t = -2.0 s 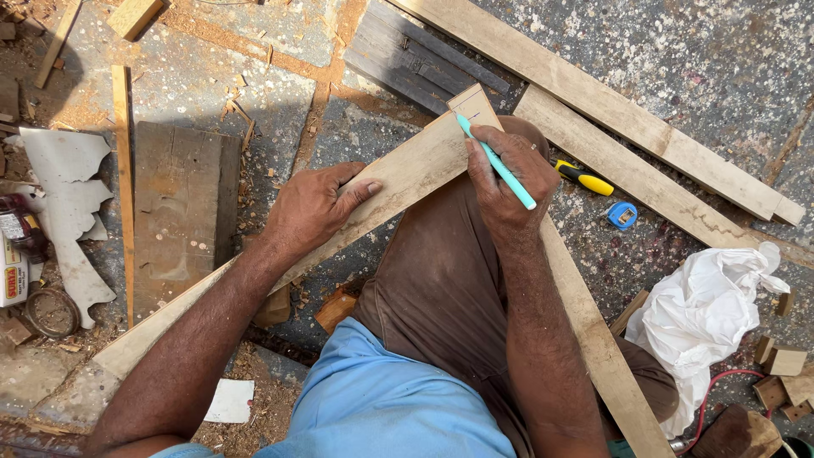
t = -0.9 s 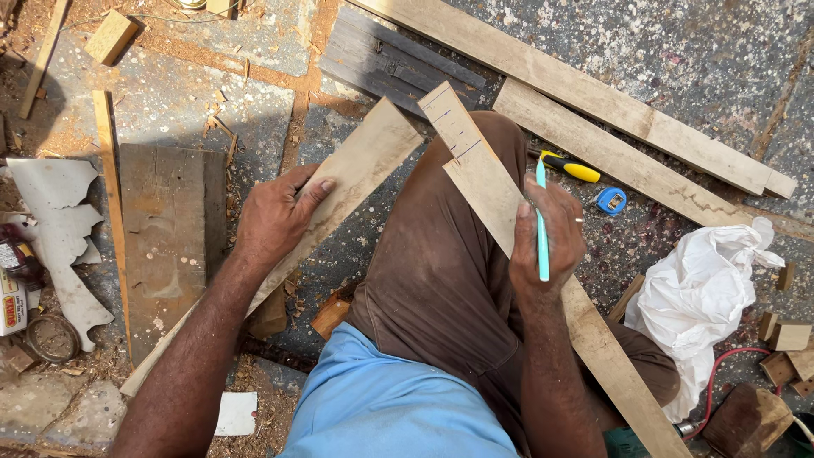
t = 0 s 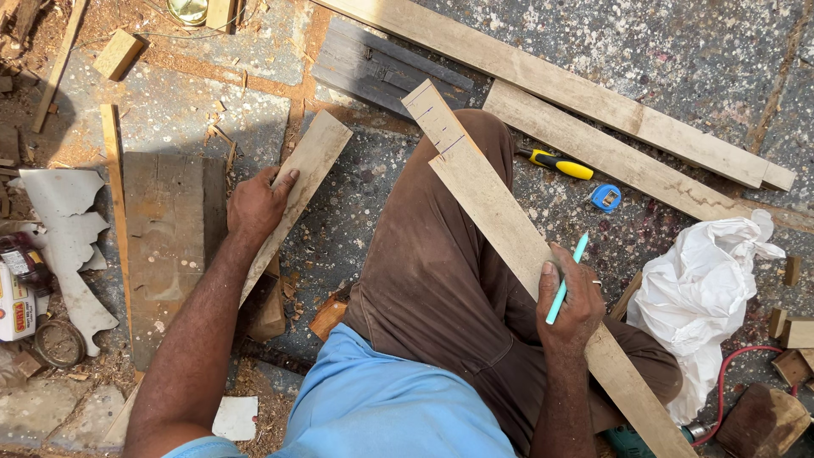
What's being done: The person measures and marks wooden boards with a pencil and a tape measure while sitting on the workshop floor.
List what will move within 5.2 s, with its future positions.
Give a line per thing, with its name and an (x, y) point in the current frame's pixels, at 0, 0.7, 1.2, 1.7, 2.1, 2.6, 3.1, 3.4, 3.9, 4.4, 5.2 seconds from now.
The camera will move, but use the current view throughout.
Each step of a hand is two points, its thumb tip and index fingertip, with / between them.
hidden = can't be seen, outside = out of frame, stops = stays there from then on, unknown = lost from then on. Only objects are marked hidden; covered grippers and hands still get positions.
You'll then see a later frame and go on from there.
plain wooden board: (252, 254) (506, 258) stops
notched wooden board with pencil marks: (539, 271) (538, 281) (800, 441) (802, 238) (559, 236) (718, 338) (662, 332) (648, 329) (620, 306) (693, 337) (692, 340)
turquoise pencil: (567, 279) (591, 322) (585, 339) (579, 357) (574, 372) (634, 392) (615, 349) (597, 346) (576, 319) (622, 369) (653, 403)
blue tape measure: (607, 197) (607, 197) (607, 197) (607, 197) (607, 197) (607, 197) (607, 197) (613, 187) (638, 229) (674, 292) (643, 366)
left hand: (296, 174)/(279, 170) (417, 235)/(408, 222) (562, 320)/(563, 285) (729, 266)/outside (468, 183)/(523, 171) (556, 188)/(595, 143) (582, 227)/(612, 224) (603, 207)/(619, 215) (595, 205)/(603, 201) (726, 300)/(713, 311) (657, 422)/(695, 385)
right hand: (549, 263)/(557, 248) (563, 316)/(572, 305) (812, 343)/outside outside (590, 352)/(569, 326) (623, 365)/(648, 362) (586, 342)/(640, 331) (570, 342)/(621, 327) (550, 314)/(600, 300) (610, 349)/(632, 352) (640, 379)/(660, 375)

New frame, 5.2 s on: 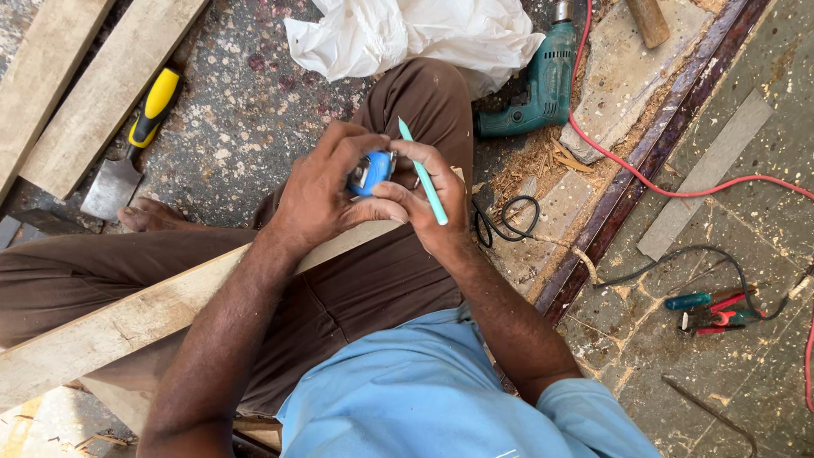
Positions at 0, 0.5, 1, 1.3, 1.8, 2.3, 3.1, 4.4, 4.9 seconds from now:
notched wooden board with pencil marks: (172, 302) (172, 302) (191, 290) (184, 292) (198, 276) (199, 275) (199, 270) (193, 266) (197, 263)
turquoise pencil: (422, 172) (590, 167) (483, 186) (483, 176) (501, 163) (512, 157) (508, 162) (460, 200) (465, 201)
blue tape measure: (373, 173) (371, 188) (340, 172) (371, 215) (367, 211) (362, 213) stops
left hand: (404, 223)/(382, 139) (390, 177)/(391, 159) (359, 152)/(358, 148) (388, 205)/(388, 201) (382, 198)/(377, 189) (376, 197)/(373, 188) (368, 195)/(367, 194) (365, 195)/(362, 185) (366, 195)/(363, 186)
right hand: (381, 191)/(391, 150) (578, 155)/(577, 156) (445, 185)/(465, 157) (445, 184)/(466, 149) (485, 151)/(483, 150) (498, 144)/(498, 132) (499, 150)/(498, 135) (435, 195)/(429, 183) (437, 198)/(431, 187)

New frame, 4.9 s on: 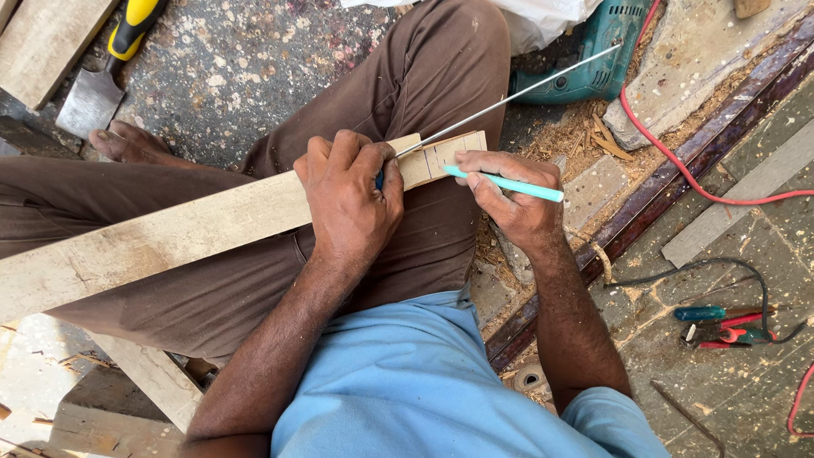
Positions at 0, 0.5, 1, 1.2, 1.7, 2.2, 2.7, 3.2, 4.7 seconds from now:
turquoise pencil: (504, 183) (503, 184) (509, 209) (519, 211) (548, 180) (535, 143) (535, 128) (532, 127) (559, 140)
right hand: (472, 176)/(466, 162) (476, 176)/(467, 167) (486, 188)/(480, 178) (502, 198)/(501, 182) (531, 171)/(537, 144) (510, 136)/(515, 113) (507, 121)/(509, 120) (504, 122)/(504, 112) (534, 127)/(532, 104)

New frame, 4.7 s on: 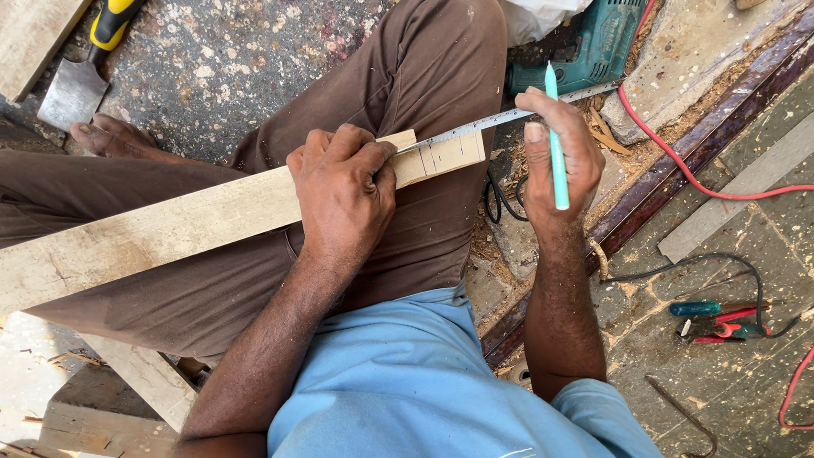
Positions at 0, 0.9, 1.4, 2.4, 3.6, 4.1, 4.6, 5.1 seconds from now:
turquoise pencil: (556, 136) (521, 168) (520, 169) (549, 165) (506, 165) stops
right hand: (531, 123)/(528, 99) (489, 157)/(483, 139) (491, 156)/(485, 139) (529, 149)/(521, 132) (479, 157)/(472, 139) stops

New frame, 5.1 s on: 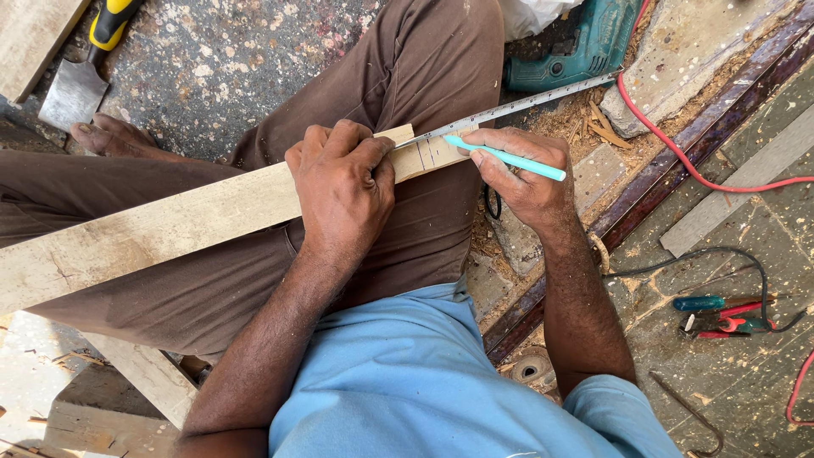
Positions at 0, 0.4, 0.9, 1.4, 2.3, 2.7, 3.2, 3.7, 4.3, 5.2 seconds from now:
turquoise pencil: (505, 156) (504, 156) (506, 157) (505, 157) (504, 154) (561, 129) (536, 121) (535, 119) (542, 157) (524, 154)
right hand: (478, 153)/(472, 137) (479, 153)/(470, 136) (478, 153)/(470, 137) (478, 152)/(470, 135) (483, 149)/(472, 133) (538, 118)/(550, 94) (510, 113)/(511, 104) (509, 114)/(512, 100) (514, 144)/(505, 132) (494, 146)/(488, 133)

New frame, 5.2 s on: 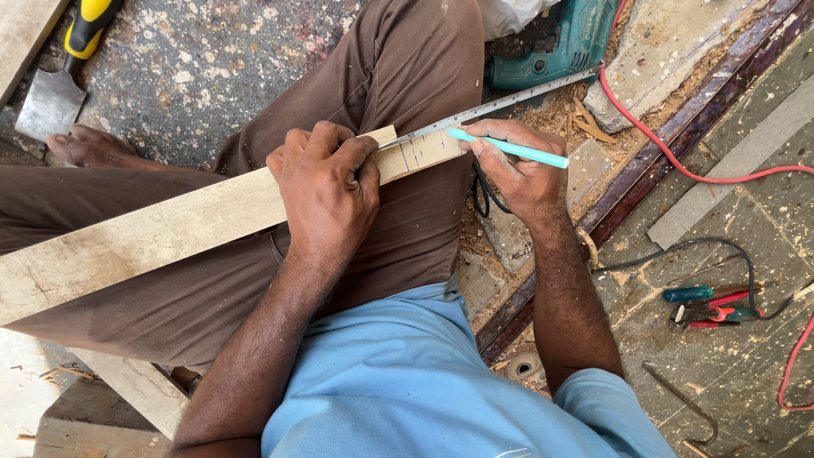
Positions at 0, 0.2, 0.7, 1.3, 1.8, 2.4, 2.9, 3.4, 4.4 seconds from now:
blue tape measure: (354, 173) (354, 173) (354, 174) (351, 171) (345, 171) (345, 173) (345, 171) (344, 176) (350, 262)
left hand: (366, 153)/(373, 143) (366, 153)/(373, 143) (367, 155)/(373, 143) (368, 151)/(371, 143) (365, 152)/(367, 141) (366, 153)/(367, 142) (366, 152)/(368, 143) (363, 155)/(365, 146) (358, 198)/(319, 144)
right hand: (477, 140)/(471, 127) (477, 139)/(472, 127) (475, 140)/(470, 128) (476, 140)/(468, 127) (476, 139)/(468, 128) (475, 138)/(469, 128) (476, 139)/(467, 129) (484, 136)/(476, 124) (488, 150)/(487, 131)

